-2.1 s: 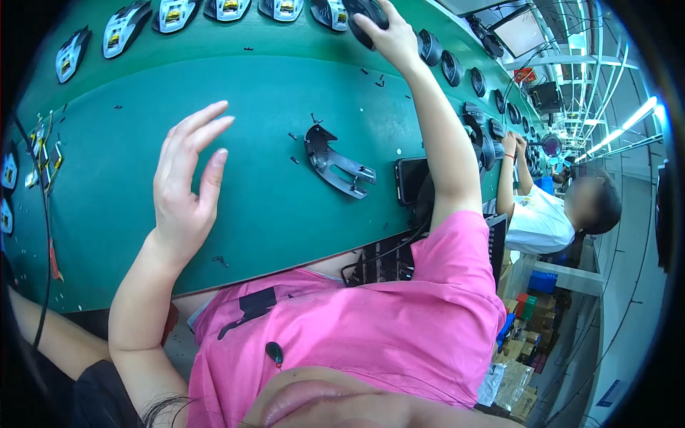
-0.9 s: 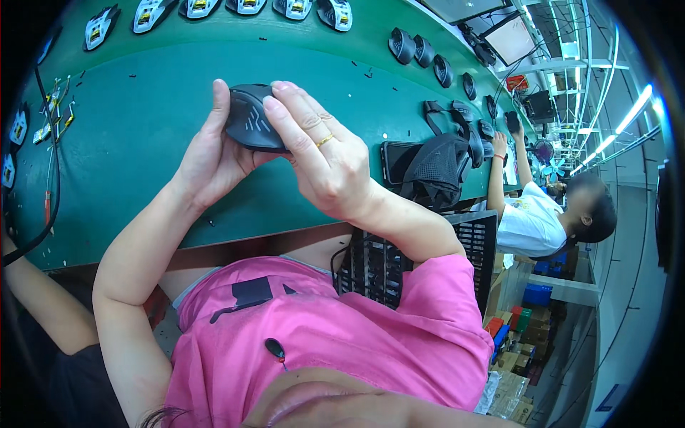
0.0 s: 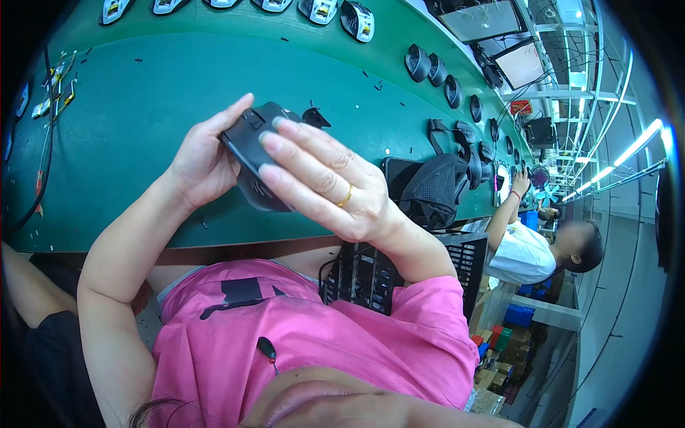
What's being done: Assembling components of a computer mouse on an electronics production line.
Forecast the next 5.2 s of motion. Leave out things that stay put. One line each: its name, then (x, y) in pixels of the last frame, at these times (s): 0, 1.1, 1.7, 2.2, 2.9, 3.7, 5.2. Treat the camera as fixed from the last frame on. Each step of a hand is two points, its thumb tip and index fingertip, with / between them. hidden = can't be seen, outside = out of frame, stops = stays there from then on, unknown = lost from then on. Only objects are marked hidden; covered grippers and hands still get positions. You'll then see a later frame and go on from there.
black computer mouse: (268, 155) (291, 150) (354, 115) (406, 49) (419, 58) stops
black mouse top cover: (315, 117) (315, 117) (315, 117) (315, 117) (315, 117) (315, 117) (304, 135)
silver and black mouse body: (318, 9) (318, 9) (318, 9) (318, 9) outside outside (279, 0)
silver and black mouse body: (272, 3) (272, 3) (272, 3) (272, 3) outside outside outside
silver and black mouse body: (222, 2) (222, 2) (222, 2) (222, 2) (222, 2) outside outside
silver and black mouse body: (169, 4) (169, 4) (169, 4) (169, 4) (169, 4) outside (149, 0)
left hand: (242, 96)/(280, 110) (275, 156)/(282, 112) (278, 144)/(275, 93) (278, 138)/(283, 103) (281, 142)/(291, 119) (281, 140)/(292, 121) (266, 144)/(286, 109)
right hand: (293, 183)/(269, 162) (281, 157)/(295, 113) (341, 102)/(349, 75) (403, 58)/(406, 39) (312, 3)/outside outside (318, 160)/(325, 129)

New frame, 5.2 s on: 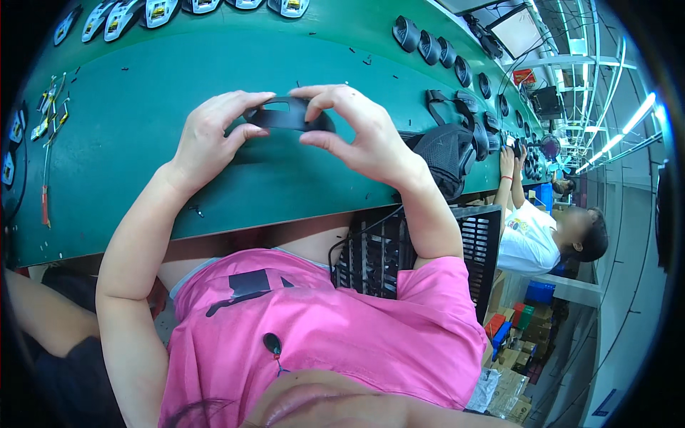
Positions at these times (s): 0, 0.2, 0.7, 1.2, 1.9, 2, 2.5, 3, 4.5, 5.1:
black mouse top cover: (287, 114) (284, 116) outside outside (248, 81) (241, 82) (210, 91) (284, 5) (440, 99) (440, 99)
silver and black mouse body: (289, 5) (289, 5) (289, 5) outside (222, 94) (218, 93) (201, 104) (273, 8) (442, 106) (442, 106)
bunch of black mouse covers: hidden hidden hidden hidden hidden hidden hidden hidden (371, 271) (359, 259)
left hand: (256, 130)/(271, 94) (258, 120)/(267, 92) (264, 108)/(257, 70) (258, 107)/(251, 71) (201, 61)/(258, 72) (196, 64)/(253, 71) (183, 52)/(221, 53) (194, 50)/(230, 65) (202, 64)/(207, 64) (202, 69)/(210, 65)
right hand: (307, 139)/(310, 107) (303, 142)/(297, 97) outside outside (254, 117)/(235, 55) (261, 108)/(233, 57) (248, 131)/(203, 122) (299, 18)/outside (384, 261)/(388, 255) (351, 265)/(352, 250)

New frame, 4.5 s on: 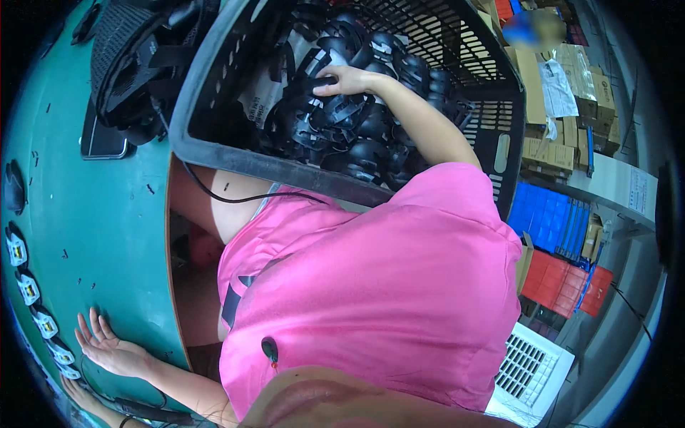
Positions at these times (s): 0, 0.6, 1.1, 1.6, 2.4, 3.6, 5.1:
bunch of black mouse covers: (321, 112) (290, 130) (344, 45) (325, 51) (291, 87) (287, 105) (284, 116)
right hand: (315, 94)/(317, 78) (289, 150)/(278, 130) (335, 37)/(349, 22) (322, 54)/(343, 27) (284, 96)/(282, 73) (270, 101)/(266, 112) (284, 109)/(270, 114)

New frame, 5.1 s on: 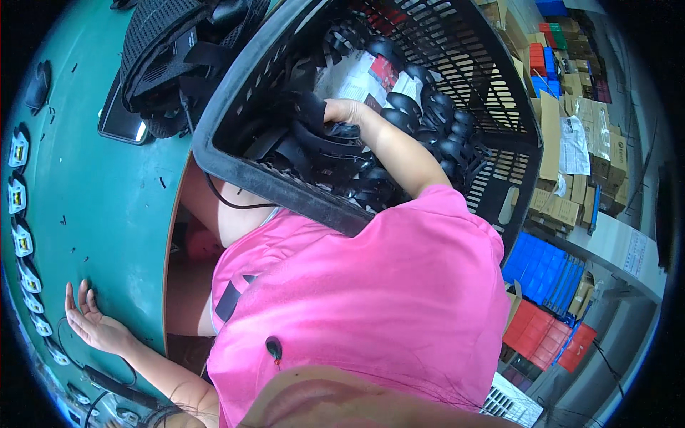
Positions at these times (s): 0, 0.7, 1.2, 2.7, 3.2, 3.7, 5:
silver and black mouse body: (29, 275) (29, 275) (29, 275) (29, 275) (29, 275) (29, 275) (42, 306)
silver and black mouse body: hidden hidden hidden (26, 269) (26, 269) (26, 269) (58, 332)
bunch of black mouse covers: (305, 131) (328, 115) (442, 28) (77, 189) (91, 187) stops
black mouse top cover: hidden hidden hidden (40, 276) (40, 276) (47, 248) (77, 286)
left hand: (69, 311)/(69, 288) (70, 310)/(70, 288) (73, 302)/(72, 281) (74, 284)/(62, 279) (68, 306)/(58, 305) (45, 254)/(36, 251) (45, 300)/(34, 292)
right hand: (308, 125)/(293, 127) (342, 111)/(324, 91) (428, 30)/(430, 14) (49, 196)/(17, 182) (43, 129)/(27, 127) (61, 92)/(60, 81) (58, 87)/(52, 77)

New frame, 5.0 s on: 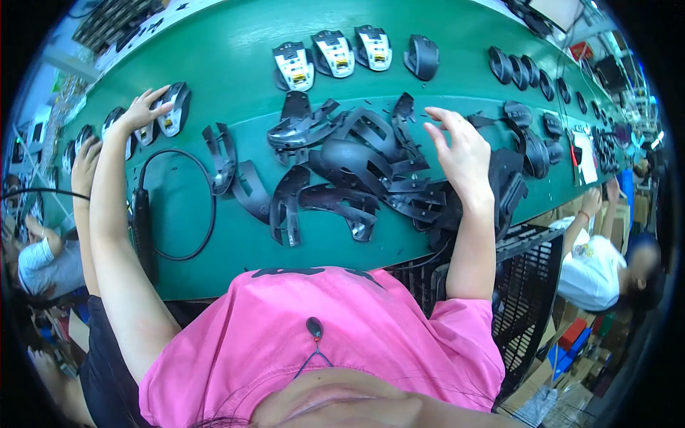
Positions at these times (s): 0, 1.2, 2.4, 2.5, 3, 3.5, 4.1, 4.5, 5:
silver and black mouse body: (372, 48) (282, 58) (238, 87) stops
silver and black mouse body: (333, 53) (238, 67) (176, 135) (176, 135) (176, 135) (176, 135) hidden hidden hidden
silver and black mouse body: (174, 108) (206, 85) (206, 85) (206, 85) (206, 85) hidden hidden hidden hidden
silver and black mouse body: (146, 128) (173, 102) (173, 102) (173, 102) (173, 102) hidden hidden hidden hidden
black mouse top cover: (221, 158) (221, 158) (248, 131) (253, 141) (232, 146) (259, 165) (273, 178) (273, 176) (348, 41)
left hand: (173, 105)/(169, 82) (290, 79)/(300, 56) (235, 161)/(222, 136) (231, 159)/(215, 134) (230, 175)/(229, 165) (235, 190)/(225, 156) (254, 208)/(232, 166) (241, 199)/(229, 167) (224, 190)/(200, 181)
right hand: (428, 126)/(432, 111) (426, 121)/(428, 110) (240, 132)/(255, 119) (234, 131)/(248, 99) (214, 198)/(224, 146) (265, 159)/(236, 137) (275, 200)/(235, 157) (271, 209)/(241, 159) (317, 35)/(337, 11)

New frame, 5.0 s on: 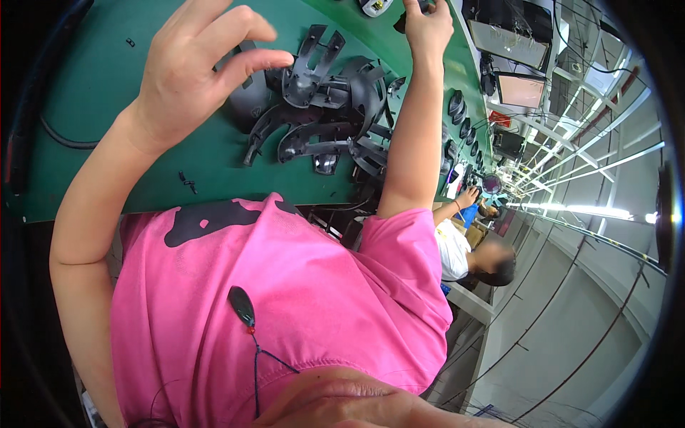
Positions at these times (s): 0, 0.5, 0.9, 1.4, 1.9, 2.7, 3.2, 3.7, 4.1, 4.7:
silver and black mouse body: (375, 5) outside (258, 46) (253, 72) (243, 53) (254, 101) (313, 63) (305, 72) (296, 69) (447, 83)
black mouse top cover: (411, 15) outside (300, 26) (322, 43) (293, 26) (257, 77) (313, 33) (302, 47) (295, 46) (393, 39)
left hand: (277, 62)/(265, 27) (269, 48)/(277, 5) (262, 21)/outside (268, 9)/outside outside/(273, 5) (251, 20)/(282, 42) (278, 82)/(287, 14) (272, 88)/(298, 27) (269, 90)/(290, 34) (270, 69)/(280, 4)
right hand: outside outside (298, 28)/outside (313, 38)/(325, 7) (261, 67)/(301, 4) (272, 136)/(257, 129) (314, 90)/(353, 39) (297, 93)/(338, 44) (294, 97)/(328, 47) (416, 46)/(438, 25)

